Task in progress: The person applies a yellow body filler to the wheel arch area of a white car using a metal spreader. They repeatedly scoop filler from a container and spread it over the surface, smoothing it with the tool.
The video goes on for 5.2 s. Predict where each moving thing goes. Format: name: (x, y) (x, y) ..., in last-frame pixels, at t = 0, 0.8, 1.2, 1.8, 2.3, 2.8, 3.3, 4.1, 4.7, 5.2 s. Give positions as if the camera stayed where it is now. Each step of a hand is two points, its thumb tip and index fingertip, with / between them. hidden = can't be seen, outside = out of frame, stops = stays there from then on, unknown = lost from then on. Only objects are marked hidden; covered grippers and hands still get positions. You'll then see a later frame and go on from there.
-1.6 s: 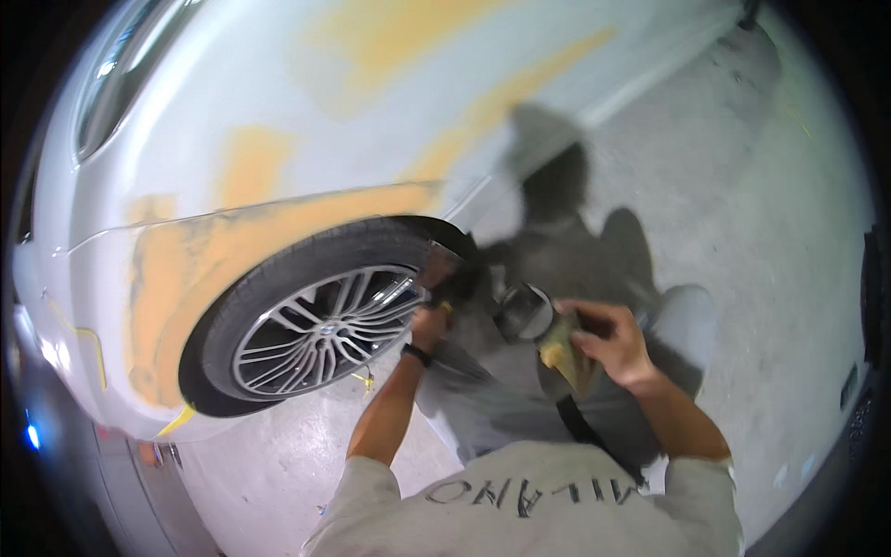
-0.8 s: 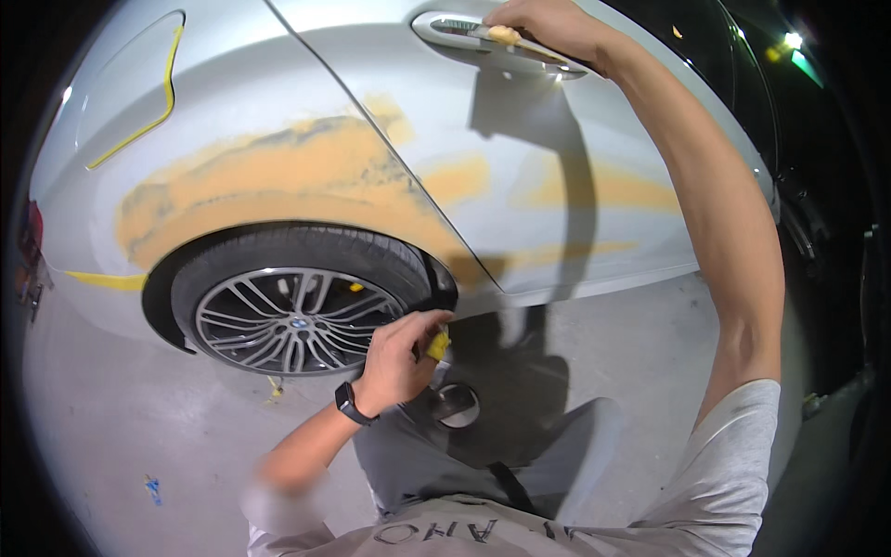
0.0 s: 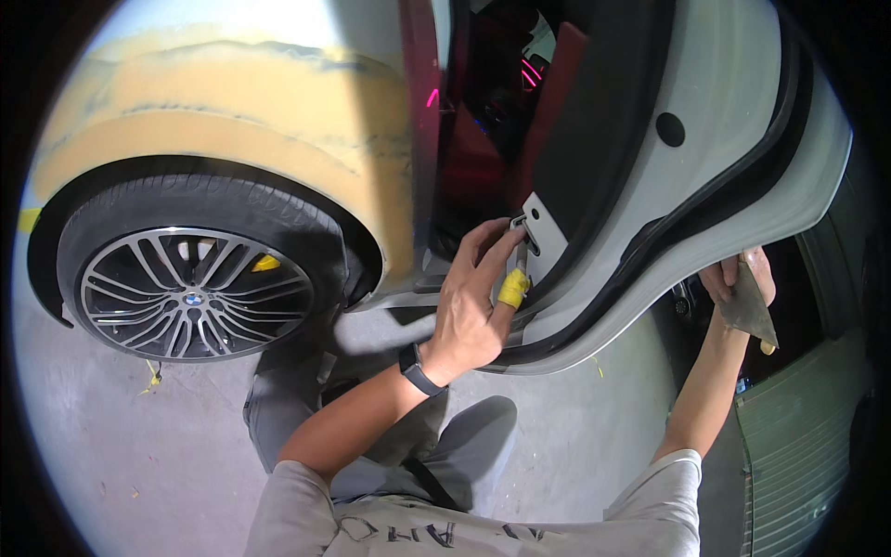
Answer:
small metal putty spreader: (749, 309) (721, 256) (670, 146) (563, 260) (506, 315) (462, 241) (458, 202) (454, 193) (428, 208) (418, 238)
long dark steel skimming blade: hidden hidden (323, 331) (313, 369) (354, 403) (305, 422) (257, 418) (240, 409) (221, 419) (235, 408)
white rear car door: (710, 153) (609, 162) (528, 186) (504, 163) (486, 148) stops
left hand: (503, 286)/(517, 227) (438, 292)/(449, 247) (323, 360)/(320, 354) (303, 339)/(308, 337) (316, 393)/(330, 390) (284, 411)/(297, 411) (224, 405)/(265, 392) (226, 387)/(238, 366) (205, 411)/(217, 380) (207, 399)/(236, 364)
right hand: (756, 251)/(732, 281) (730, 192)/(704, 224) (646, 84)/(630, 108) unknown

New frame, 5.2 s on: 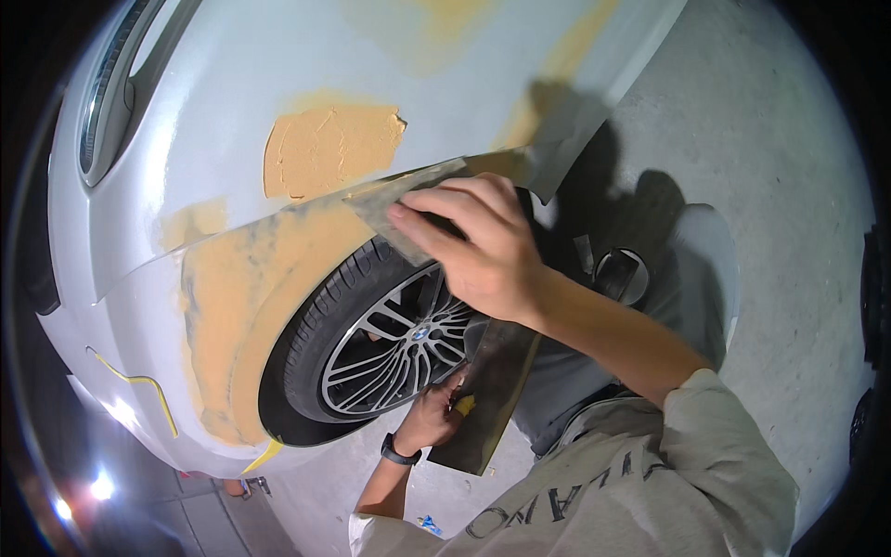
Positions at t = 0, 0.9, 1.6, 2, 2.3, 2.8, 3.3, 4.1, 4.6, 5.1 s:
small metal putty spreader: (401, 205) (470, 293) (456, 295) (468, 325) (448, 275) (436, 318) (455, 288) (433, 320) (416, 308) (439, 325)
long dark steel skimming blade: (489, 397) (367, 160) (354, 211) (357, 239) (341, 157) (337, 245) (334, 175) (346, 261) (334, 248) (349, 258)
left hand: (461, 407)/(468, 364) (255, 196)/(303, 117) (266, 263)/(289, 192) (259, 295)/(303, 211) (241, 195)/(278, 118) (281, 309)/(276, 238) (243, 225)/(267, 150) (288, 312)/(285, 263) (278, 290)/(279, 244) (279, 304)/(287, 252)
right hand: (430, 243)/(396, 211) (473, 232)/(408, 140) (468, 249)/(387, 182) (469, 266)/(385, 207) (460, 212)/(382, 126) (457, 272)/(371, 219) (467, 221)/(386, 147) (450, 275)/(370, 241) (426, 262)/(350, 224) (439, 274)/(364, 231)

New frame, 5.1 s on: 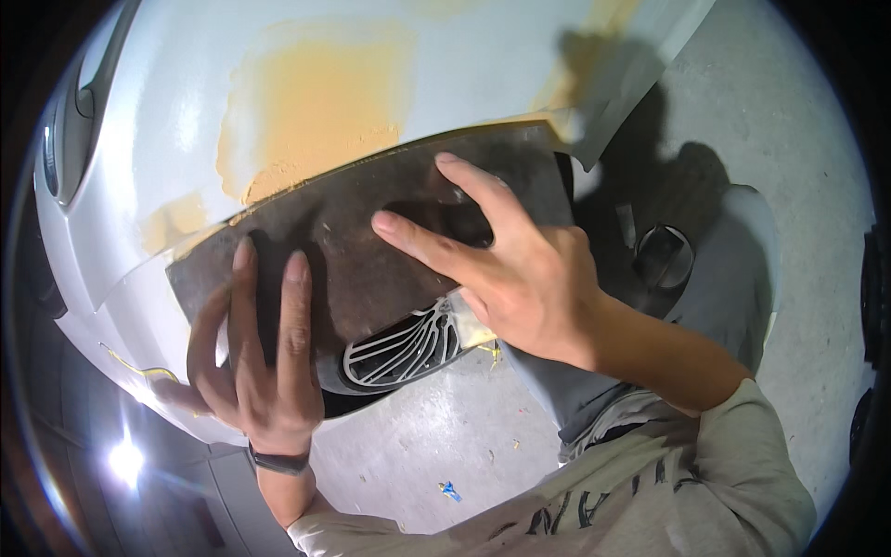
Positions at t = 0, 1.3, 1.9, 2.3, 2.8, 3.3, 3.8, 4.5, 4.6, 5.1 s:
small metal putty spreader: (472, 322) (477, 368) (471, 280) (451, 298) (464, 347) (475, 285) (454, 313) (553, 452) (566, 446) (823, 250)
long dark steel skimming blade: (365, 244) (355, 289) (311, 90) (314, 167) (356, 269) (311, 90) (309, 184) (423, 392) (434, 385) (625, 272)
left hand: (285, 300)/(290, 242) (298, 345)/(267, 281) (186, 152)/(220, 53) (201, 230)/(224, 153) (294, 328)/(283, 277) (198, 172)/(213, 64) (217, 255)/(214, 166) (355, 435)/(354, 391) (371, 430)/(375, 385) (533, 346)/(543, 297)
right hand: (474, 257)/(382, 214) (484, 299)/(376, 256) (482, 172)/(388, 53) (484, 224)/(381, 132) (474, 282)/(376, 241) (485, 168)/(388, 53) (472, 223)/(388, 130) (565, 371)/(479, 345) (574, 373)/(491, 345) (833, 192)/(803, 208)

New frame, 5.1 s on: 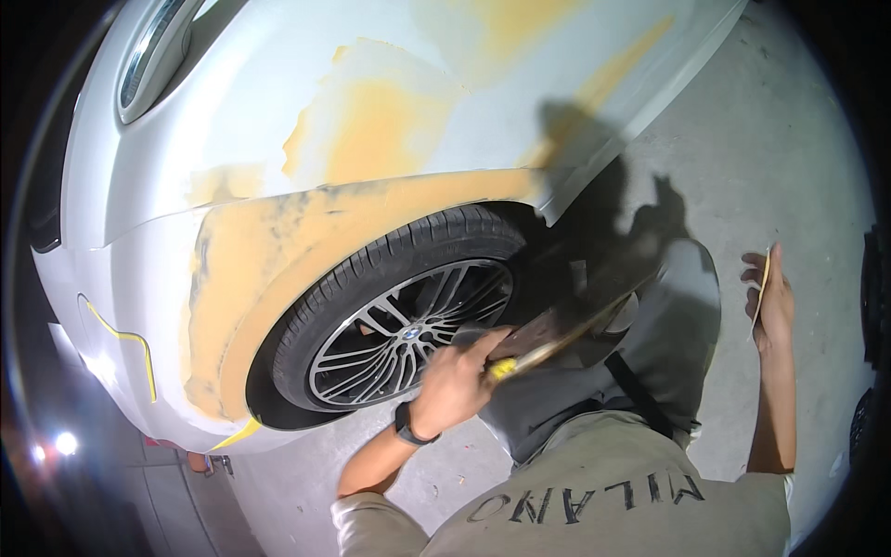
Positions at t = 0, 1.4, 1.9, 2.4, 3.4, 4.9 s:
small metal putty spreader: (762, 290) (470, 16) (446, 18) (531, 88) (393, 57) (553, 320)
long dark steel skimming blade: (578, 309) (586, 294) (572, 318) (569, 319) (571, 333) (576, 303)
left hand: (491, 371)/(505, 326) (555, 375)/(562, 345) (545, 381)/(551, 351) (543, 381)/(551, 348) (548, 378)/(561, 347) (537, 384)/(562, 358)
right hand: (773, 239)/(745, 257) (531, 38)/(462, 30) (496, 52)/(463, 50) (555, 138)/(516, 134) (449, 83)/(399, 47) (575, 355)/(541, 341)

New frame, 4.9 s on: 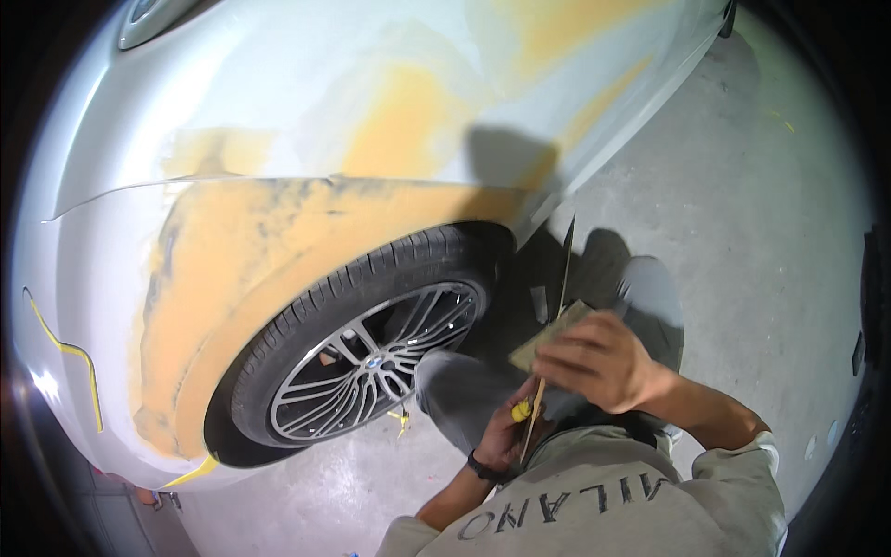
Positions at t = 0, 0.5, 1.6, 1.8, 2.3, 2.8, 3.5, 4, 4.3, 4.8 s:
small metal putty spreader: (547, 341) (639, 293) (690, 237) (682, 260) (734, 217) (672, 257) (661, 293) (663, 287) (771, 193) (672, 286)
long dark steel skimming blade: (551, 327) (584, 312) (687, 222) (691, 205) (682, 172) (679, 190) (690, 203) (693, 237) (711, 269) (700, 256)
left hand: (516, 409)/(539, 381) (528, 407)/(541, 363) (600, 246)/(620, 199) (621, 218)/(631, 178) (607, 204)/(606, 173) (611, 221)/(611, 191) (612, 240)/(619, 207) (616, 265)/(625, 256) (613, 299)/(647, 326) (620, 300)/(637, 304)
right hand: (568, 375)/(539, 362) (649, 294)/(646, 276) (699, 232)/(704, 202) (688, 258)/(698, 227) (740, 213)/(745, 199) (668, 262)/(679, 223) (679, 269)/(687, 233) (662, 286)/(678, 249) (786, 191)/(791, 181) (683, 284)/(704, 251)

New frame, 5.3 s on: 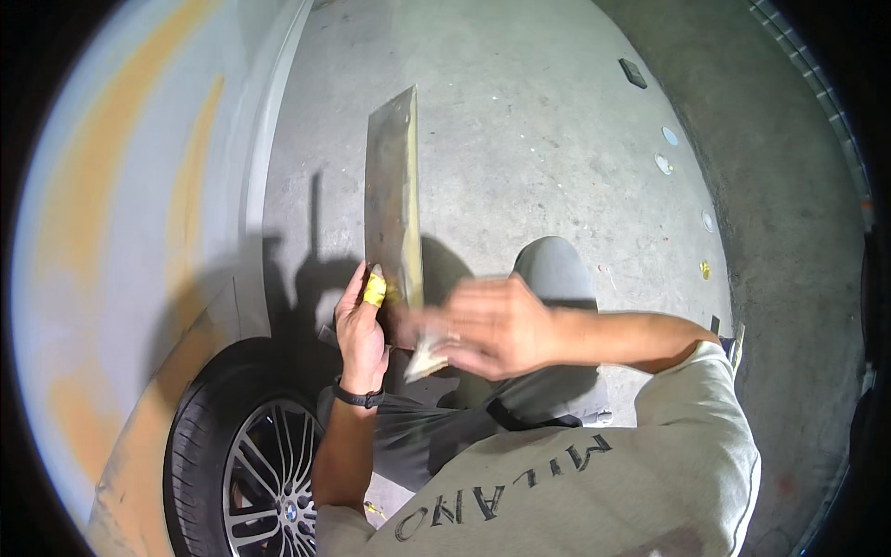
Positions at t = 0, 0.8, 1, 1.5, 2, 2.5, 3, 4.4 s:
small metal putty spreader: (429, 351) (389, 171) (379, 182) (420, 210) (423, 235) (432, 199) (385, 221) (423, 245)
long dark steel skimming blade: (394, 209) (349, 442) (324, 422) (333, 411) (326, 403) stops
rectangular metal mixing plate: (365, 328) (365, 328) (365, 328) (365, 328) (386, 308) (415, 125) (473, 112) (485, 71)
left hand: (376, 284)/(376, 259) (345, 487)/(350, 457) (298, 459)/(315, 431) (386, 383)/(369, 386) (384, 366)/(380, 360) (363, 289)/(358, 265) (400, 300)/(364, 255) (386, 272)/(362, 233)
right hand: (431, 343)/(402, 296) (382, 157)/(370, 135) (364, 168)/(346, 149) (407, 194)/(395, 192) (408, 210)/(399, 224) (416, 186)/(412, 188) (382, 220)/(380, 193) (418, 239)/(409, 205)

